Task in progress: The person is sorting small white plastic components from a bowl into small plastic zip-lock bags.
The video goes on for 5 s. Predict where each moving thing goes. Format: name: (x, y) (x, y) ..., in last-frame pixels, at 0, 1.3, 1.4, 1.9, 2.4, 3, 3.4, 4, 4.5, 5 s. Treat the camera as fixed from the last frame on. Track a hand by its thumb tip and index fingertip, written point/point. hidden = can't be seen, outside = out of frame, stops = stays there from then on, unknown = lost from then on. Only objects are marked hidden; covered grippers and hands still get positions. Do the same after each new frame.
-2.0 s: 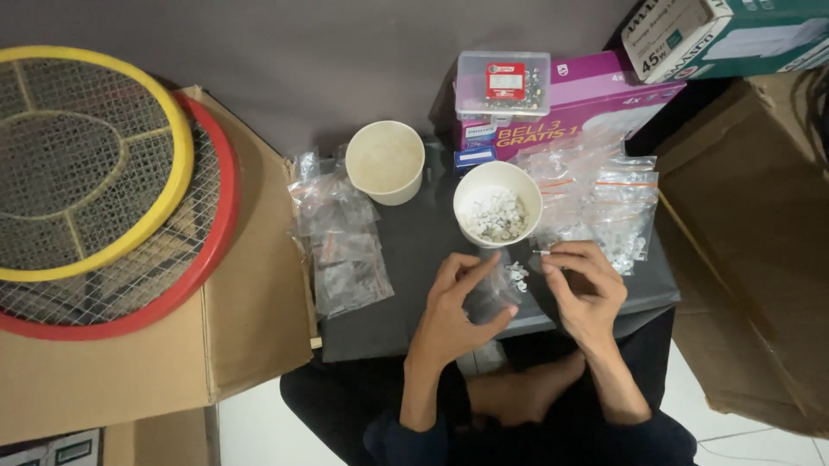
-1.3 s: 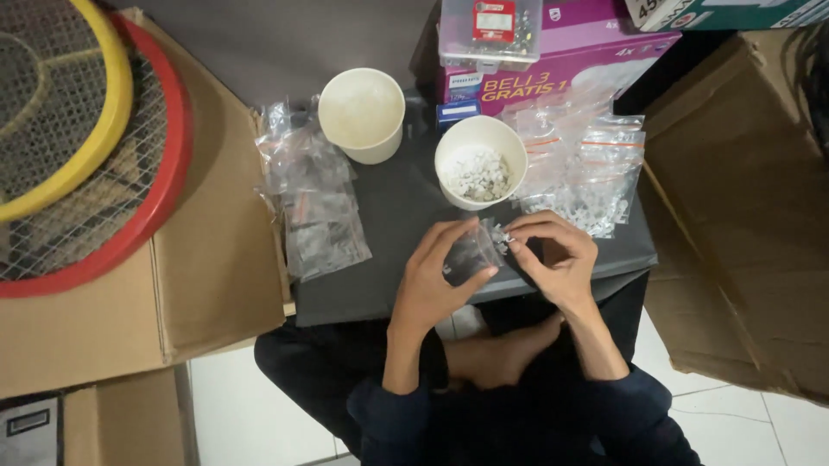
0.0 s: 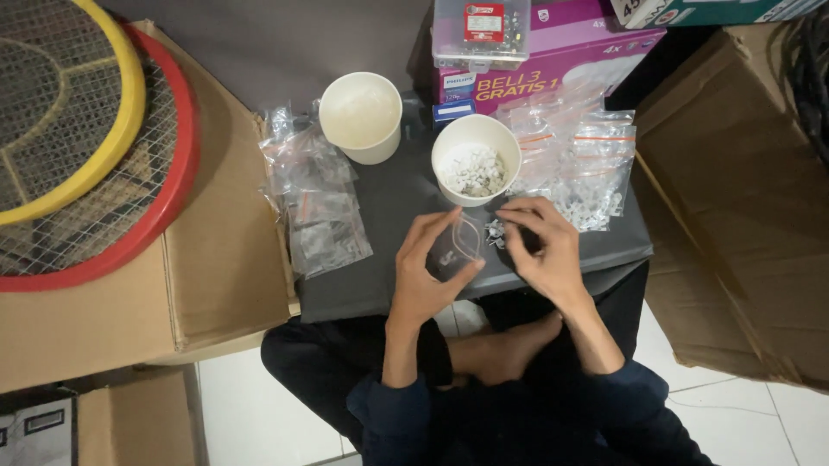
small white cable clip: hidden hidden hidden hidden hidden (505, 227) (493, 247) hidden hidden hidden
left hand: (485, 260)/(460, 208) (489, 265)/(469, 214) (489, 265)/(469, 212) (492, 266)/(472, 214) (496, 269)/(473, 215) (497, 271)/(479, 215) (494, 271)/(481, 216) (490, 265)/(470, 215) stops
right hand: (507, 225)/(498, 217) (488, 236)/(493, 223) (491, 237)/(496, 232) (505, 224)/(516, 224) (509, 228)/(512, 226) (507, 227)/(508, 224) (494, 248)/(499, 248) (484, 228)/(485, 219) (484, 227)/(484, 224) (493, 230)/(498, 225)

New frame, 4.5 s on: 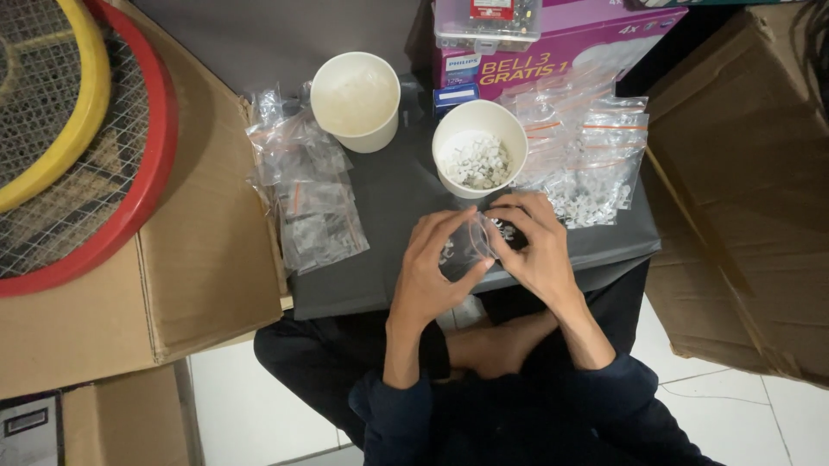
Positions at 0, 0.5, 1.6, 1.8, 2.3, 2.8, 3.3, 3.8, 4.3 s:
small white cable clip: hidden hidden hidden hidden hidden (490, 219) (506, 230) hidden hidden
right hand: (486, 220)/(487, 217) (496, 224)/(501, 219) (497, 224)/(499, 213) (493, 221)/(495, 213) (491, 220)/(487, 216) (492, 219)/(490, 217) (501, 232)/(516, 218) (529, 215)/(510, 215) (510, 240)/(495, 224)

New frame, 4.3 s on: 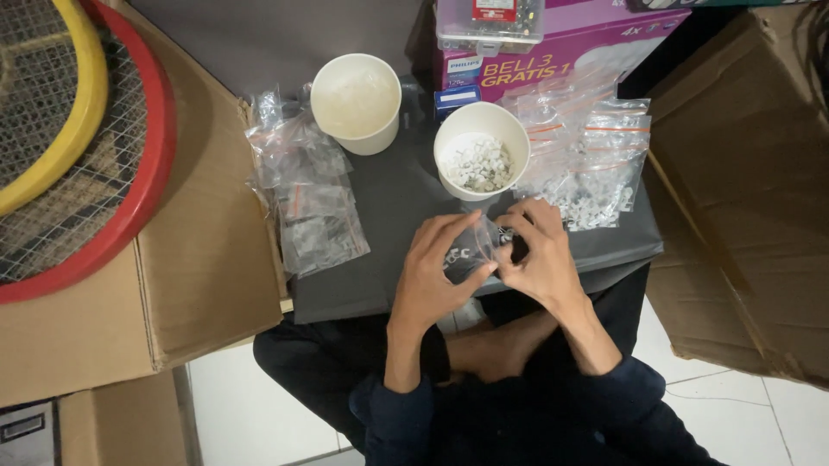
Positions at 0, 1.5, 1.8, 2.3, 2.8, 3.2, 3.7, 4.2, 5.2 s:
small clear zip-lock bag: (468, 247) (475, 255) (474, 254) (474, 255) (473, 255) (438, 234) (467, 249) (471, 249) (475, 251)
left hand: (494, 264)/(480, 209) (499, 274)/(488, 214) (496, 274)/(481, 207) (496, 275)/(481, 207) (500, 273)/(488, 215) (458, 239)/(442, 193) (493, 268)/(475, 210) (497, 271)/(480, 211) (497, 270)/(485, 214)
right hand: (509, 242)/(494, 226) (510, 233)/(510, 226) (508, 235)/(511, 220) (503, 245)/(512, 219) (509, 235)/(513, 221) (498, 236)/(492, 221) (509, 221)/(499, 217) (505, 243)/(511, 237) (530, 229)/(511, 217)

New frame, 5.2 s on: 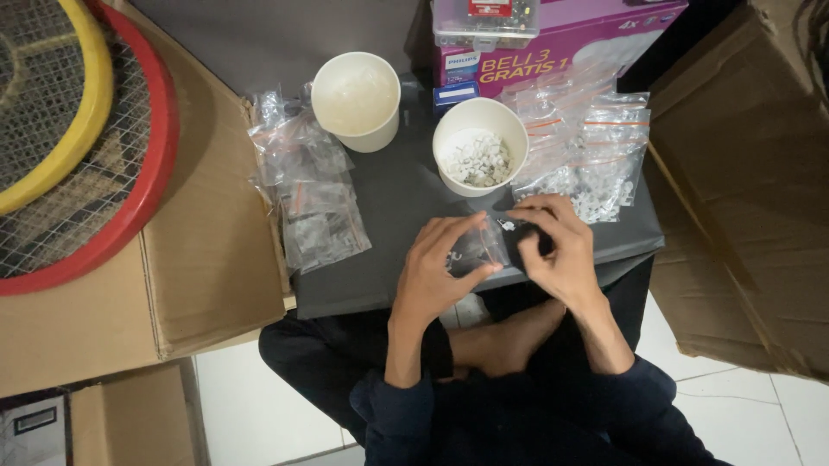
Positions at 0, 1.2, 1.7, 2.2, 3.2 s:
small white cable clip: hidden hidden (526, 212) (509, 227) hidden
right hand: (529, 226)/(510, 214) (520, 215)/(506, 213) (532, 209)/(523, 204) (515, 226)/(518, 225) (498, 220)/(490, 211)

